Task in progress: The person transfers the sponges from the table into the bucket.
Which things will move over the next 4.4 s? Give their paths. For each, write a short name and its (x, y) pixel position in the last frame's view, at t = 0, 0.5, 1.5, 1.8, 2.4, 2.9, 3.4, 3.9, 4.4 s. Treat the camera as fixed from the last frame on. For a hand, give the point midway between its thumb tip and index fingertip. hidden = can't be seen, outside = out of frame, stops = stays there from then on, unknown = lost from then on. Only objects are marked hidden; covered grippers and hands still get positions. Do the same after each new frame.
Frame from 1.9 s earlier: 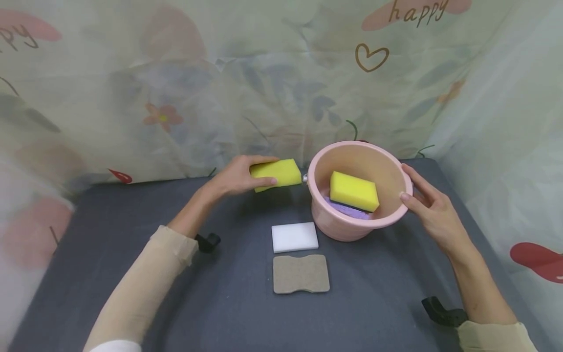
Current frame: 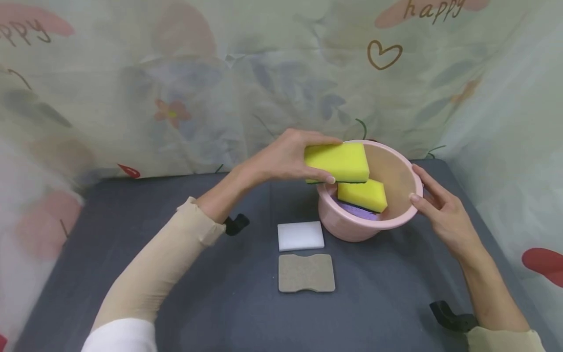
yellow sponge with green scouring side: (337, 162) (358, 169) (366, 198) (364, 198) stops
left hand: (337, 163) (357, 169) (370, 191) (367, 190) (348, 181) (322, 181) (307, 193) (296, 213) (294, 229)

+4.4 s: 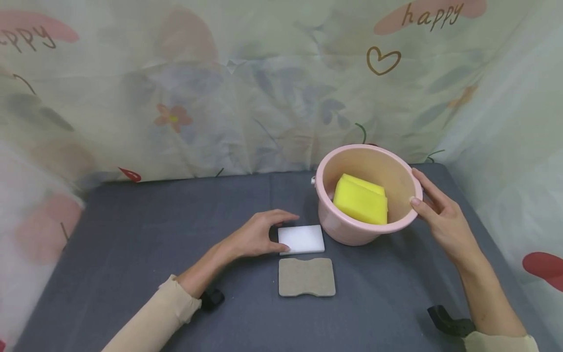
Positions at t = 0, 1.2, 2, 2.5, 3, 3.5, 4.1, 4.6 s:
white sponge: (301, 240) (300, 238) (287, 207) (279, 177) (288, 158) (313, 157) (343, 163) (365, 167)
left hand: (294, 231) (298, 235) (285, 204) (276, 178) (284, 160) (306, 157) (334, 164) (353, 168)

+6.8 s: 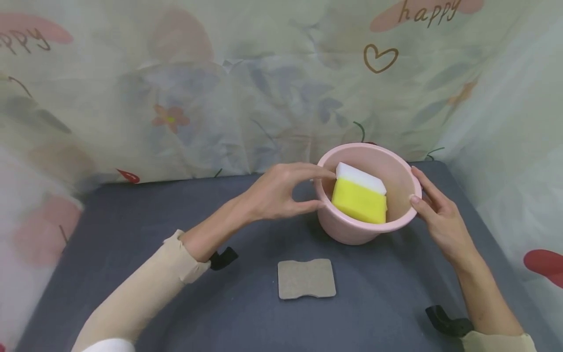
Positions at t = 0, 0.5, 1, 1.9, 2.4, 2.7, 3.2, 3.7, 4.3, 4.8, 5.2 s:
gray-topped contoured sponge: (306, 279) (306, 279) (306, 279) (306, 279) (306, 279) (308, 276) (309, 272) (310, 266) (319, 250) (331, 223) (335, 202)
left hand: (327, 192) (318, 221) (304, 252) (304, 277) (306, 277) (306, 274) (306, 268) (307, 260) (312, 247) (322, 219) (327, 199)

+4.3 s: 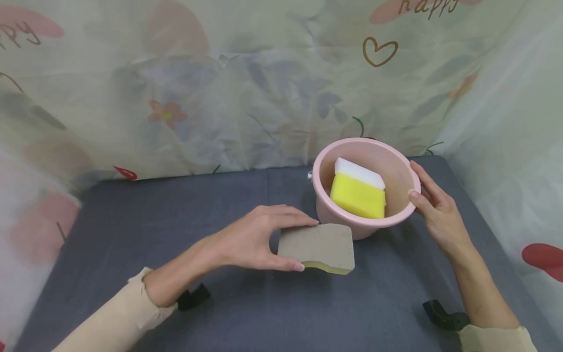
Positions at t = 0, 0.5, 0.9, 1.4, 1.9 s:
gray-topped contoured sponge: (317, 247) (329, 220) (333, 199) (344, 175) (360, 168)
left hand: (310, 244) (321, 216) (326, 196) (336, 171) (351, 164)

